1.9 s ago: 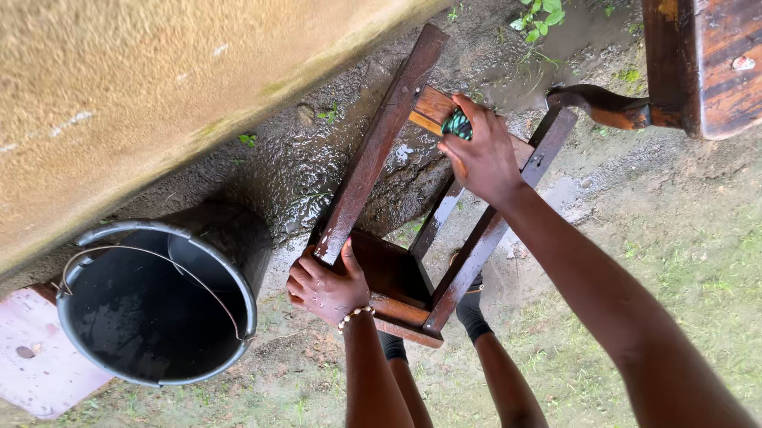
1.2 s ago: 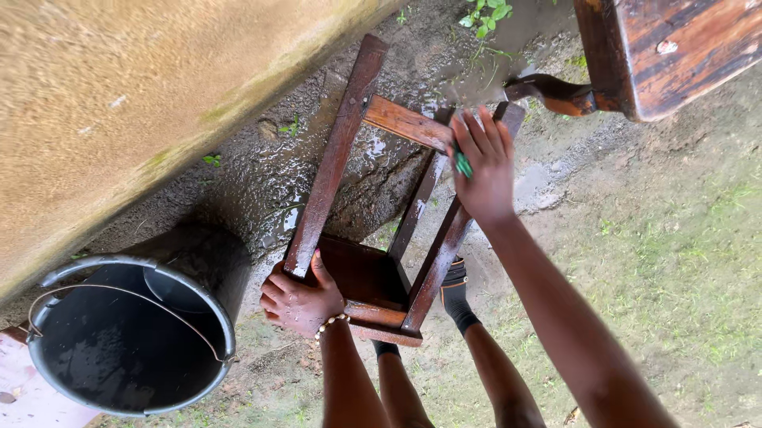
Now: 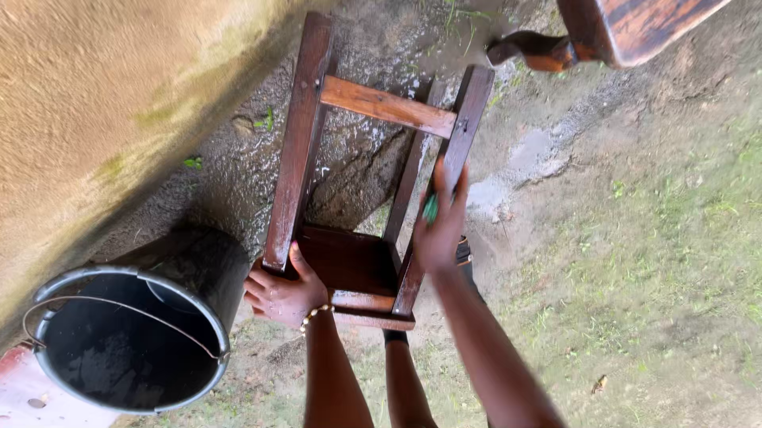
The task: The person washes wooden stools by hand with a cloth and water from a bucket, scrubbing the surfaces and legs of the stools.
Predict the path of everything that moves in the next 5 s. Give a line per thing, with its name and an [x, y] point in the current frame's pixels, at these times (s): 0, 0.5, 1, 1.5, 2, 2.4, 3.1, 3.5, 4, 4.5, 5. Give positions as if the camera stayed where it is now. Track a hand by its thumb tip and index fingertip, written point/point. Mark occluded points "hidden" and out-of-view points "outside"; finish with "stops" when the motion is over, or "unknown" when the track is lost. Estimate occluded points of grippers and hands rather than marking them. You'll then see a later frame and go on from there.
dark wooden stool with straight legs: [367, 190] [364, 180] [370, 182] [378, 155] [375, 145] [365, 144] [370, 160] [370, 160] [370, 160] [370, 160] [376, 169]
green and black patterned cloth: [430, 209] [405, 256] [451, 167] [367, 338] [312, 333] [344, 338] [127, 356] [195, 288] [200, 332] [208, 407] [236, 378]
black plastic bucket with wire handle: [137, 333] [137, 333] [137, 333] [137, 333] [137, 333] [137, 333] [135, 314] [160, 323] [134, 324] stops
left hand: [292, 242]/[254, 265] [291, 241]/[256, 267] [288, 240]/[251, 264] [276, 263]/[249, 256] [266, 254]/[246, 243] [249, 262]/[244, 246] [181, 343]/[196, 353] [182, 355]/[179, 351] [132, 372]/[122, 370] [164, 354]/[194, 314] [292, 247]/[259, 234]
right hand: [433, 215]/[443, 166] [405, 253]/[413, 209] [436, 166]/[465, 140] [360, 328]/[345, 298] [316, 324]/[281, 301] [358, 328]/[302, 318] [117, 370]/[134, 336] [195, 298]/[184, 273] [188, 330]/[191, 305] [178, 391]/[164, 375] [203, 376]/[197, 360]

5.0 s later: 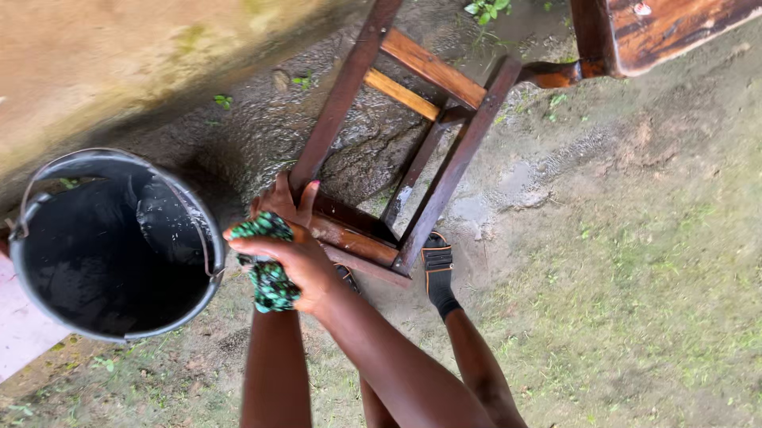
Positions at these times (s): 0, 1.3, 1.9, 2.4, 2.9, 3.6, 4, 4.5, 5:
dark wooden stool with straight legs: [399, 149] [383, 150] [374, 153] [369, 161] [368, 156] [385, 142] [388, 140] [405, 152] [397, 136]
green and black patterned cloth: [267, 262] [420, 278] [486, 185] [514, 144] [487, 162] [394, 234] [362, 232] [403, 187] [459, 154]
left hand: [315, 190]/[285, 174] [434, 234]/[411, 204] [476, 143]/[467, 130] [481, 114]/[465, 112] [419, 75]/[410, 73] [372, 238]/[361, 240] [328, 204]/[305, 174] [284, 253]/[287, 252] [294, 217]/[315, 192]
right hand: [240, 248]/[234, 236] [418, 260]/[415, 262] [482, 166]/[474, 150] [529, 74]/[525, 119] [476, 110]/[486, 136] [394, 235]/[392, 206] [347, 239]/[366, 236] [381, 192]/[425, 215] [511, 68]/[492, 88]

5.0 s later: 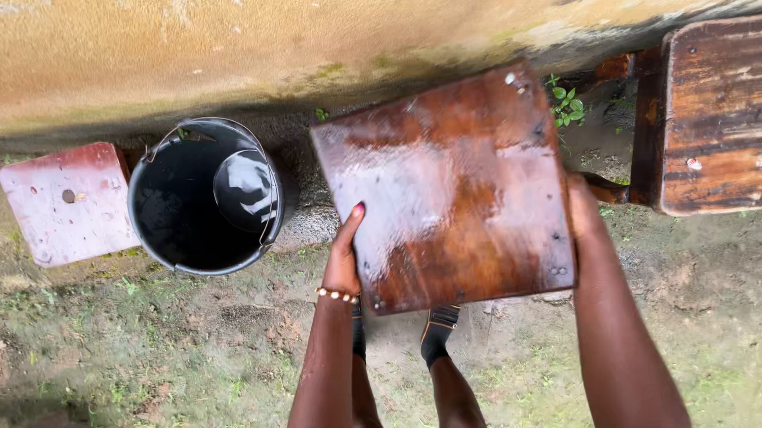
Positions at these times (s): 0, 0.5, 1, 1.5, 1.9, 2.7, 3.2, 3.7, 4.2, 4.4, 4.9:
dark wooden stool with straight legs: [446, 190] [496, 156] [495, 143] stops
green and black patterned cloth: [496, 210] [575, 190] [462, 140] [421, 220] [343, 239] [266, 227] [235, 222] [345, 254] [415, 241] [424, 246] [413, 262]
black plastic bucket with wire handle: [206, 196] [206, 196] [206, 196] [206, 196] [206, 196] [236, 183] [228, 195] [218, 195] stops
left hand: [357, 210]/[374, 203] [430, 166]/[400, 134] [441, 208]/[403, 187] [396, 230]/[395, 206] [320, 222]/[354, 218] [259, 252]/[259, 240] [250, 255]/[257, 247] [394, 245]/[383, 225] [445, 203]/[438, 190] [425, 195]/[441, 199] [428, 205]/[429, 201]
right hand: [555, 169]/[536, 179] [635, 129]/[593, 146] [462, 172]/[437, 130] [420, 234]/[388, 225] [327, 231]/[337, 232] [273, 223]/[277, 208] [219, 216]/[235, 211] [340, 240]/[343, 208] [397, 192]/[403, 214] [402, 196]/[413, 222] [385, 228]/[404, 246]

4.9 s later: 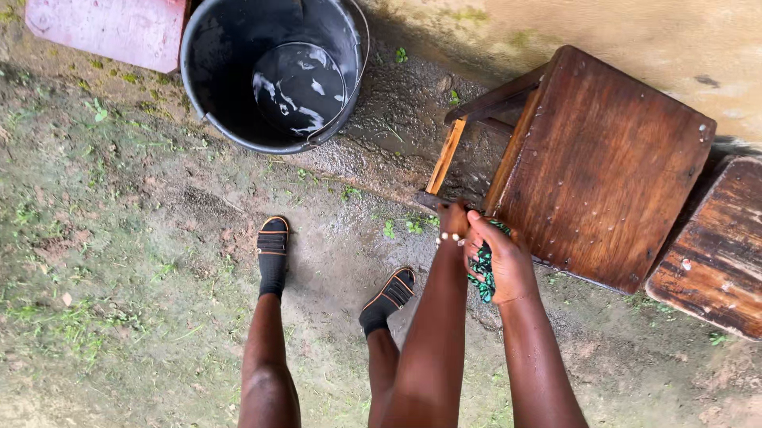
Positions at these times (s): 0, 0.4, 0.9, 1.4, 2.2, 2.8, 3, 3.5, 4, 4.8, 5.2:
dark wooden stool with straight legs: [589, 169] [589, 169] [544, 198] [538, 251] [553, 271] [640, 318] [640, 318] [640, 318] [640, 318] [595, 304] [569, 302]
green and black patterned cloth: [486, 262] [490, 248] [570, 160] [546, 202] [545, 252] [598, 272] [598, 262] [680, 291] [702, 287] [715, 313] [631, 331]
left hand: [479, 201]/[477, 196] [488, 166]/[490, 173] [513, 207]/[474, 155] [482, 253]/[474, 227] [512, 231]/[500, 207] [566, 253]/[533, 219] [525, 233]/[525, 264] [542, 257]/[546, 265] [538, 244]/[538, 253] [541, 250]/[528, 238] [526, 239]/[516, 229]
right hand: [476, 214]/[483, 241] [494, 195]/[492, 224] [555, 139]/[576, 114] [546, 134]/[543, 175] [550, 210]/[530, 242] [606, 240]/[574, 250] [599, 231]/[587, 255] [693, 264]/[674, 295] [709, 258]/[694, 276] [694, 305]/[729, 305] [627, 309]/[617, 300]

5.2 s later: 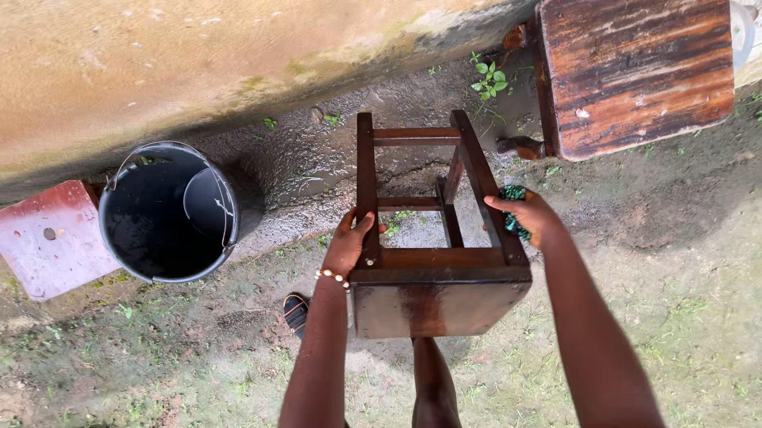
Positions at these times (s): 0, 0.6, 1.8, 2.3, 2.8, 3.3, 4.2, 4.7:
dark wooden stool with straight legs: [435, 232] [403, 228] [372, 159] [365, 165] stops
green and black patterned cloth: [514, 210] [474, 246] [402, 225] [433, 225] [382, 202] [410, 193] [470, 161] [484, 150]
left hand: [370, 214]/[372, 208] [356, 211]/[352, 194] [318, 160]/[299, 122] [379, 234]/[363, 219] [370, 214]/[357, 233] stops
right hand: [489, 200]/[493, 194] [466, 221]/[466, 234] [407, 202]/[413, 203] [430, 206]/[429, 211] [387, 199]/[394, 192] [422, 196]/[426, 182] [471, 164]/[476, 158] [480, 154]/[489, 153]

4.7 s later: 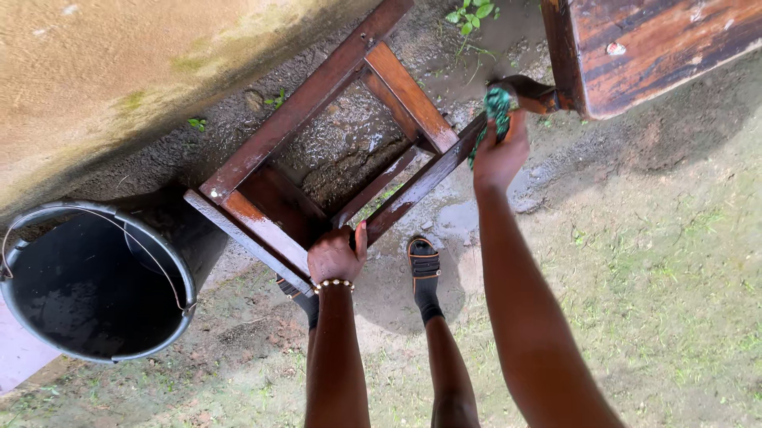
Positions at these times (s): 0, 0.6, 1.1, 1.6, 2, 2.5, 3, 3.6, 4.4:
dark wooden stool with straight legs: [336, 160] [337, 167] [325, 168] [276, 182] [266, 191] [241, 200] [263, 196] [268, 178] [282, 164]
green and black patterned cloth: [495, 115] [382, 222] [336, 260] [268, 251] [232, 230] [252, 247] [262, 255] [246, 240] [226, 236]
left hand: [362, 224]/[349, 243] [357, 229]/[348, 245] [285, 227]/[243, 224] [220, 258]/[241, 227] [216, 259]/[232, 231] [199, 264]/[221, 231] [236, 246]/[230, 231] [250, 233]/[235, 226] [243, 236]/[261, 222]
right hand: [490, 121]/[503, 118] [405, 235]/[396, 218] [351, 274]/[340, 263] [290, 253]/[269, 241] [224, 228]/[223, 215] [243, 245]/[243, 231] [272, 256]/[252, 249] [256, 242]/[240, 231] [244, 233]/[218, 226]

